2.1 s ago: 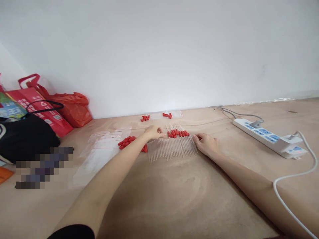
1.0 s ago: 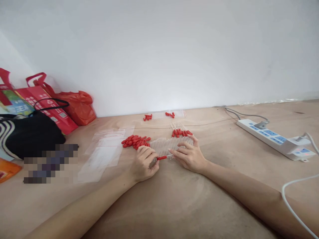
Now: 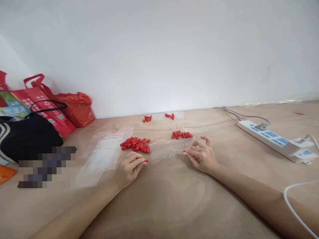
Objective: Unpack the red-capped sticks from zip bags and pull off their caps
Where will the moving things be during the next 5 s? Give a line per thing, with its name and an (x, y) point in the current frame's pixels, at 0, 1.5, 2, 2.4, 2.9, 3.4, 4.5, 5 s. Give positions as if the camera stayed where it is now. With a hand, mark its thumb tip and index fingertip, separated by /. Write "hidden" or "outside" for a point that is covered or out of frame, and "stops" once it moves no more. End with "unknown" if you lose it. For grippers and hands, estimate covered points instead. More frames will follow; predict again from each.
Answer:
red rubber cap: (173, 136) (173, 136) (173, 135) (161, 154) (165, 163) (162, 169) (150, 157) (158, 154)
clear glass stick: hidden hidden (174, 128) (171, 142) (171, 162) (169, 168) (157, 155) (154, 156)
left hand: (145, 161)/(148, 162) (178, 135)/(171, 136) (173, 132)/(170, 137) (160, 156)/(158, 157) (166, 165)/(167, 163) (159, 167)/(159, 170) (148, 160)/(149, 157) (158, 156)/(158, 155)
right hand: (186, 152)/(182, 152) (197, 135)/(195, 139) (195, 135)/(194, 139) (180, 152)/(176, 142) (174, 163)/(173, 161) (177, 166)/(176, 165) (156, 154)/(164, 150) (161, 151)/(160, 151)

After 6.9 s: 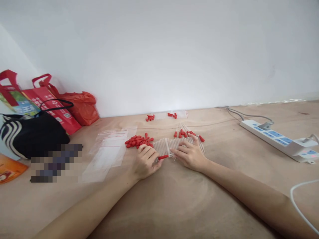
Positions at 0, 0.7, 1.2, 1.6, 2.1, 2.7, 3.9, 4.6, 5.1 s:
red rubber cap: (163, 157) (165, 163) (164, 166) (164, 166) (148, 156) (141, 133) hidden hidden hidden
clear glass stick: (171, 155) (171, 163) (171, 165) (171, 166) (181, 142) (169, 149) hidden hidden hidden
red rubber cap: (175, 135) (175, 135) (175, 135) (175, 135) (175, 135) (175, 135) (162, 156) (160, 162) (136, 142)
clear glass stick: hidden hidden hidden hidden hidden hidden (171, 154) (172, 161) (183, 145)
left hand: (161, 157)/(158, 159) (163, 163)/(162, 166) (162, 164)/(161, 169) (163, 165)/(161, 170) (144, 159)/(150, 153) (146, 136)/(142, 133) (160, 156)/(159, 157) (159, 162)/(158, 165) (141, 141)/(143, 136)
right hand: (174, 155)/(171, 152) (175, 162)/(174, 162) (176, 164)/(176, 165) (177, 165)/(176, 165) (183, 144)/(178, 141) (168, 150)/(171, 148) (175, 159)/(172, 150) (180, 161)/(180, 161) (185, 143)/(180, 141)

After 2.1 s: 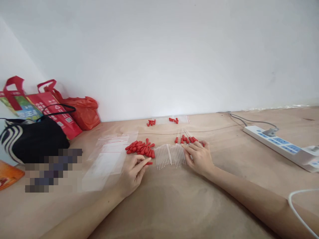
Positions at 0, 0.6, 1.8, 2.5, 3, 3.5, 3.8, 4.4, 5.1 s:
red rubber cap: (150, 163) (142, 138) hidden hidden hidden hidden hidden hidden hidden
clear glass stick: (183, 148) (172, 156) hidden hidden hidden hidden hidden hidden hidden
red rubber cap: (176, 140) (176, 140) (165, 163) (162, 170) (137, 148) (146, 143) hidden hidden hidden
clear glass stick: hidden hidden (174, 161) (175, 169) (186, 151) (176, 154) hidden hidden hidden
left hand: (145, 166)/(152, 160) (147, 141)/(144, 138) (162, 163)/(161, 164) (161, 169)/(160, 173) (143, 147)/(145, 141) (152, 144)/(149, 144) (165, 143)/(163, 143) (177, 136)/(173, 139) (170, 166)/(170, 163)
right hand: (186, 151)/(180, 147) (171, 156)/(173, 154) (178, 166)/(174, 157) (184, 169)/(183, 169) (188, 150)/(183, 147) (175, 155)/(177, 151) (179, 158)/(180, 154) (190, 155)/(187, 155) (180, 164)/(177, 161)

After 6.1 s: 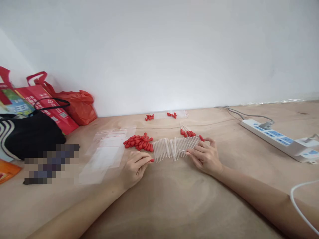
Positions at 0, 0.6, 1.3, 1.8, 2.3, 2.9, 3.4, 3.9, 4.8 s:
red rubber cap: (152, 161) (134, 132) hidden hidden hidden hidden hidden hidden hidden
red rubber cap: hidden hidden hidden (184, 133) (185, 133) (179, 156) (178, 163) (189, 153) (204, 136)
clear glass stick: hidden hidden hidden hidden hidden (171, 158) (170, 164) (157, 155) (162, 149)
left hand: (150, 160)/(154, 161) (140, 133)/(137, 129) (180, 161)/(177, 140) (197, 162)/(187, 144) (182, 161)/(180, 148) (167, 160)/(170, 156) (164, 163)/(165, 166) (154, 159)/(157, 161) (166, 150)/(165, 145)
right hand: (188, 152)/(186, 152) (184, 144)/(182, 143) (183, 146)/(182, 143) (183, 131)/(187, 134) (184, 131)/(188, 135) (184, 157)/(182, 157) (179, 163)/(180, 163) (189, 158)/(187, 160) (204, 135)/(205, 137)

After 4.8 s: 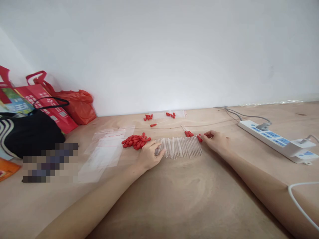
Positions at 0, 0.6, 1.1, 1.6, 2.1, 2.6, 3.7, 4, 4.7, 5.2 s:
red rubber cap: (153, 125) (154, 124) (151, 122) (159, 155) (163, 160) (160, 162) (132, 139) hidden hidden hidden
clear glass stick: (160, 123) (160, 120) (160, 118) (170, 155) (169, 160) (168, 161) (173, 149) hidden hidden hidden
left hand: (164, 150)/(162, 145) (156, 124)/(155, 121) (150, 124)/(151, 123) (157, 158)/(160, 156) (162, 160)/(162, 161) (154, 161)/(157, 164) (140, 142)/(137, 138) (146, 136)/(143, 135) (158, 161)/(156, 159) (156, 152)/(157, 144)
right hand: (202, 136)/(203, 138) (202, 135)/(202, 138) (201, 135)/(202, 139) (179, 154)/(178, 147) (174, 159)/(175, 159) (180, 160)/(179, 161) (170, 150)/(176, 146) (180, 142)/(181, 140) (188, 133)/(192, 136) (186, 134)/(188, 139)

